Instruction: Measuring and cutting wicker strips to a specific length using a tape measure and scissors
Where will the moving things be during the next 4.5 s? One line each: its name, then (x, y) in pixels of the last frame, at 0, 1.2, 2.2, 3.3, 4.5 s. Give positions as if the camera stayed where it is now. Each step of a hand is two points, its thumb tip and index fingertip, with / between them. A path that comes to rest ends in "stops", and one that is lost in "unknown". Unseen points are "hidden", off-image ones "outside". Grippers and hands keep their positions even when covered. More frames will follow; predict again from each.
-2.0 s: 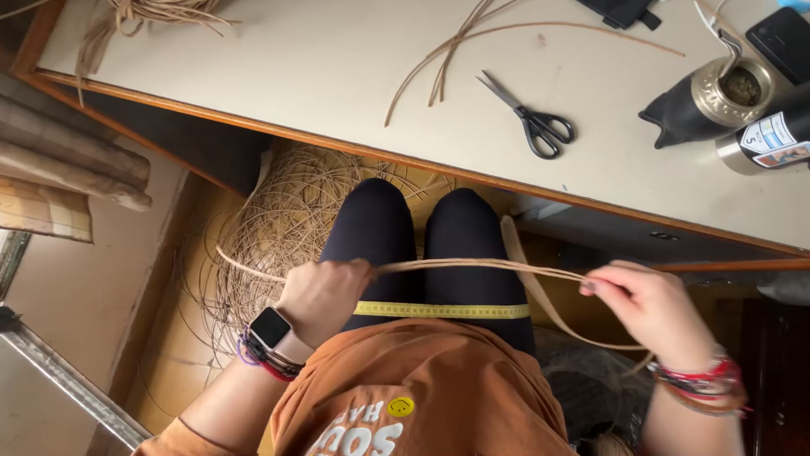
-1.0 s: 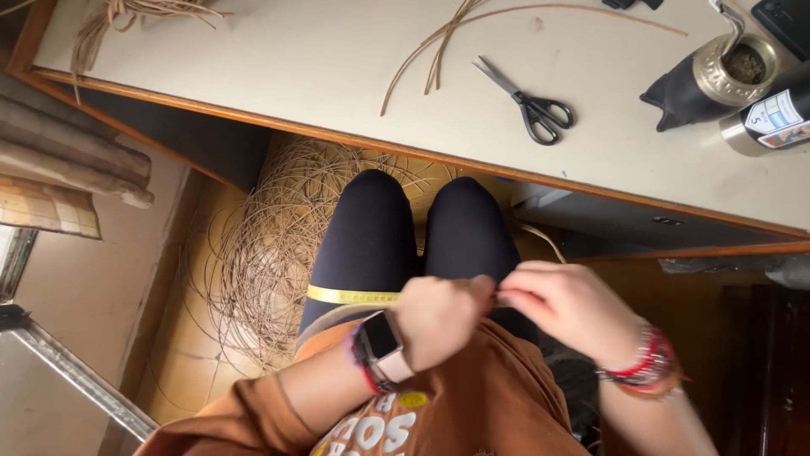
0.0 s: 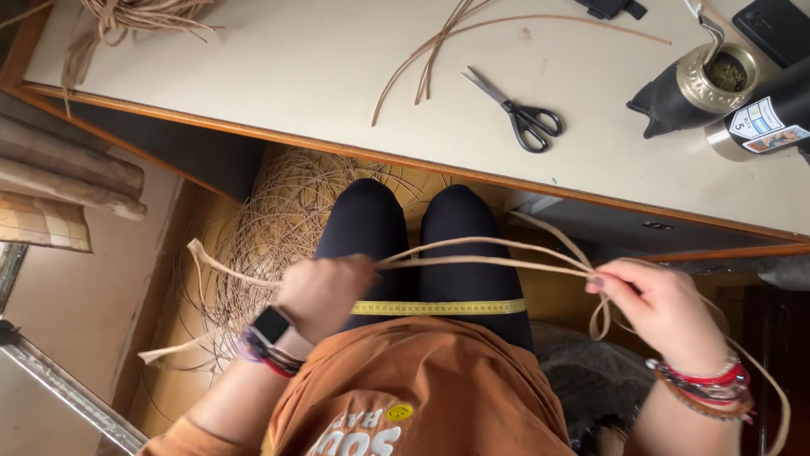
bunch of long wicker strips: (481, 253) (516, 293) (463, 245) (499, 306) (462, 272)
left hand: (365, 277)/(357, 277) (489, 295)/(486, 300) (406, 245)/(394, 254) (503, 322)/(507, 257) (388, 293)/(387, 242)
right hand: (601, 278)/(590, 283) (541, 304)/(527, 279) (609, 286)/(606, 262) (499, 304)/(507, 310) (553, 305)/(544, 311)

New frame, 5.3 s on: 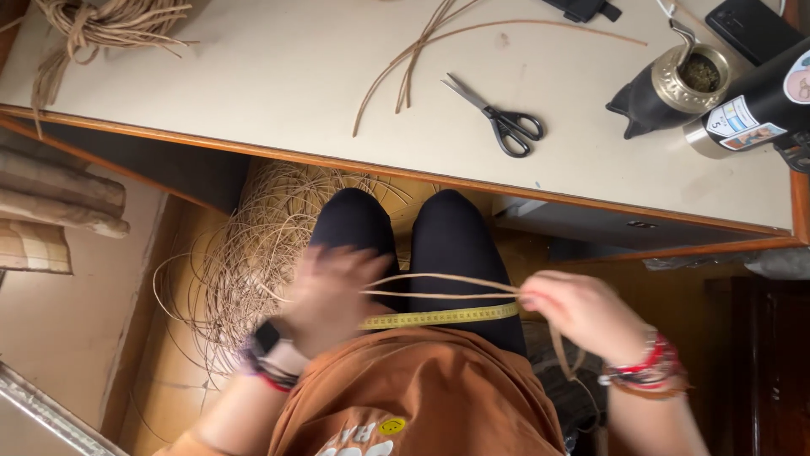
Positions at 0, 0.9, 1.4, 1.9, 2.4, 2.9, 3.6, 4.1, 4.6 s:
bunch of long wicker strips: (443, 286) (458, 276) (452, 280) (422, 244) (454, 271) (461, 292) (450, 278) (439, 252) (454, 285)
left hand: (390, 305)/(384, 252) (418, 270)/(419, 288) (422, 285)/(418, 296) (400, 259)/(384, 264) (398, 284)/(393, 281) (418, 322)/(407, 248) (396, 320)/(393, 246) (337, 271)/(318, 276) (383, 297)/(395, 299)
right hand: (535, 299)/(520, 297) (529, 292)/(513, 289) (544, 261)/(523, 236) (599, 297)/(565, 288) (520, 296)/(519, 302) (531, 301)/(525, 310) (542, 293)/(532, 298) (577, 289)/(565, 278) (539, 294)/(537, 306)

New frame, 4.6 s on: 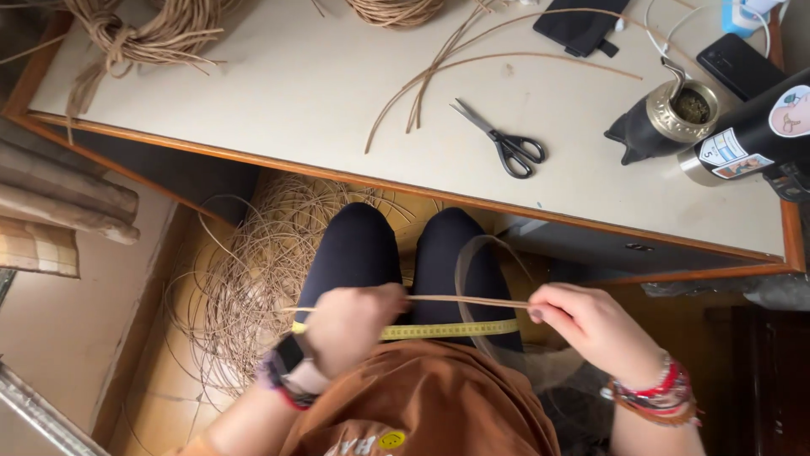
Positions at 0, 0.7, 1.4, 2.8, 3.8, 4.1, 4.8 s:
bunch of long wicker strips: (456, 299) (480, 307) (486, 307) (461, 281) (454, 269) (482, 229) (397, 211)
black-handled scissors: (500, 139) (500, 139) (500, 139) (500, 139) (500, 139) (500, 139) (501, 228)
left hand: (386, 308)/(397, 311) (455, 318)/(461, 315) (489, 316)/(478, 289) (372, 271)/(373, 264) (423, 301)/(424, 232) (459, 241)/(465, 247) (377, 222)/(384, 242)
right hand: (538, 310)/(537, 322) (516, 309)/(505, 317) (500, 310)/(500, 311) (564, 294)/(551, 294) (509, 274)/(511, 280) (508, 217)/(503, 224) (497, 265)/(482, 249)

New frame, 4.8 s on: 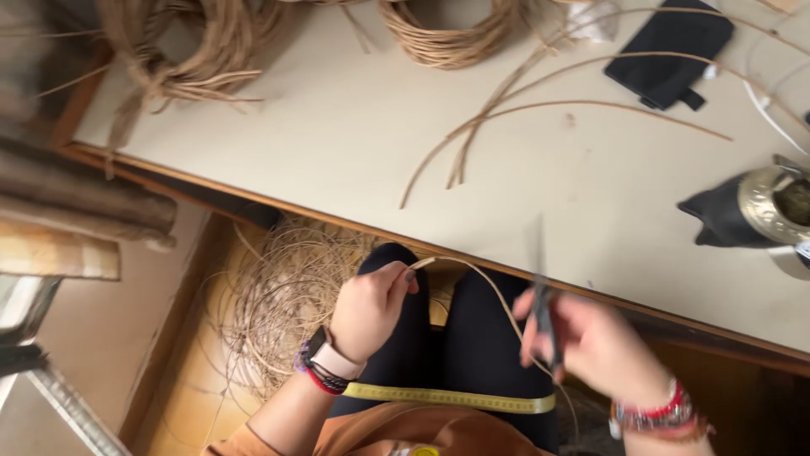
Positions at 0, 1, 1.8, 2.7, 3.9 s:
bunch of long wicker strips: (428, 262) (456, 331) (440, 267) (461, 314) (476, 299)
black-handled scissors: (543, 304) (522, 312) (543, 202) stops
left hand: (405, 273)/(410, 294) (443, 345)/(447, 373) (437, 284)/(462, 296) (377, 238)/(374, 254) (343, 295)/(340, 297)
right hand: (532, 336)/(517, 315) (524, 331)/(506, 326) (502, 320)/(487, 330) (508, 348)/(502, 370) (607, 356)/(624, 372)

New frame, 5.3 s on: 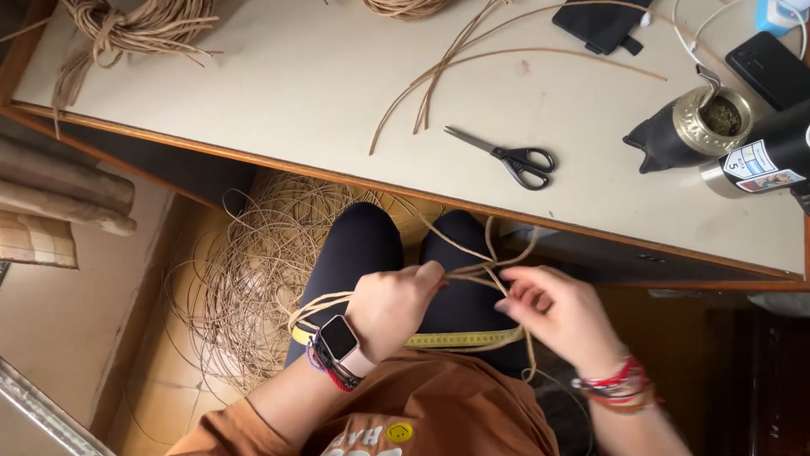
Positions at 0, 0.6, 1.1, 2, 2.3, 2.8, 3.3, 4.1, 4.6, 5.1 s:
bunch of long wicker strips: (466, 272) (415, 247) (444, 295) (450, 282) (452, 269) (467, 270) (483, 299) (450, 265) (473, 268) (477, 290)
left hand: (439, 280)/(430, 289) (356, 252)/(350, 260) (391, 296)/(386, 301) (357, 277)/(382, 266) (295, 246)/(305, 244) (386, 277)/(382, 281) (479, 342)/(484, 258) (386, 289)/(382, 233) (324, 260)/(314, 260) (468, 304)/(444, 299)
right hand: (502, 305)/(502, 276) (571, 281)/(568, 259) (547, 258)/(566, 246) (525, 296)/(537, 315) (583, 306)/(601, 326) (567, 289)/(554, 271) (495, 312)/(515, 319) (545, 288)/(544, 297) (623, 288)/(656, 309) (511, 297)/(514, 302)

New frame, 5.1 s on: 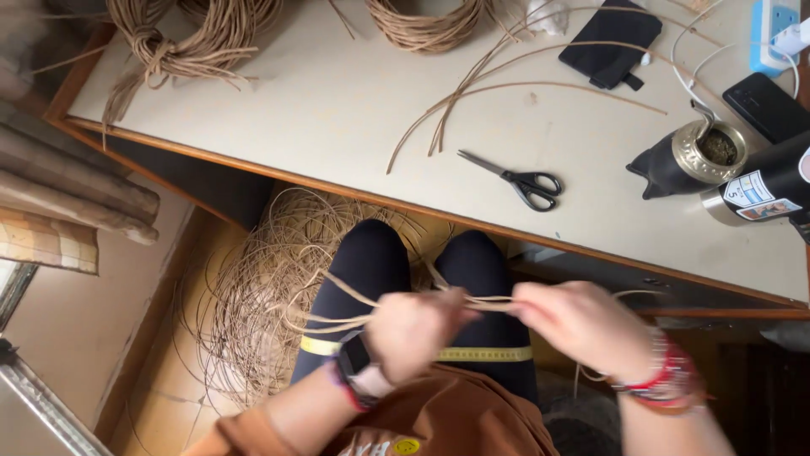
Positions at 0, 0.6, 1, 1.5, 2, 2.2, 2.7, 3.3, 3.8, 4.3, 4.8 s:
bunch of long wicker strips: (487, 304) (410, 326) (463, 284) (447, 286) (447, 282) (449, 271) (449, 296) (452, 286) (448, 299) (443, 285) (436, 286)
left hand: (478, 317)/(455, 312) (505, 368)/(495, 269) (380, 289)/(361, 297) (472, 301)/(478, 264) (383, 289)/(381, 287) (335, 282)/(337, 278) (393, 306)/(389, 311) (388, 279)/(381, 285) (417, 305)/(422, 300) (335, 280)/(344, 266) (420, 292)/(411, 299)
right hand: (520, 312)/(523, 317) (495, 309)/(509, 322) (552, 298)/(558, 309) (476, 301)/(467, 293) (553, 293)/(547, 294) (589, 306)/(580, 305) (563, 252)/(525, 276) (559, 323)/(544, 327) (459, 307)/(458, 319) (537, 310)/(550, 320) (509, 259)/(490, 254)

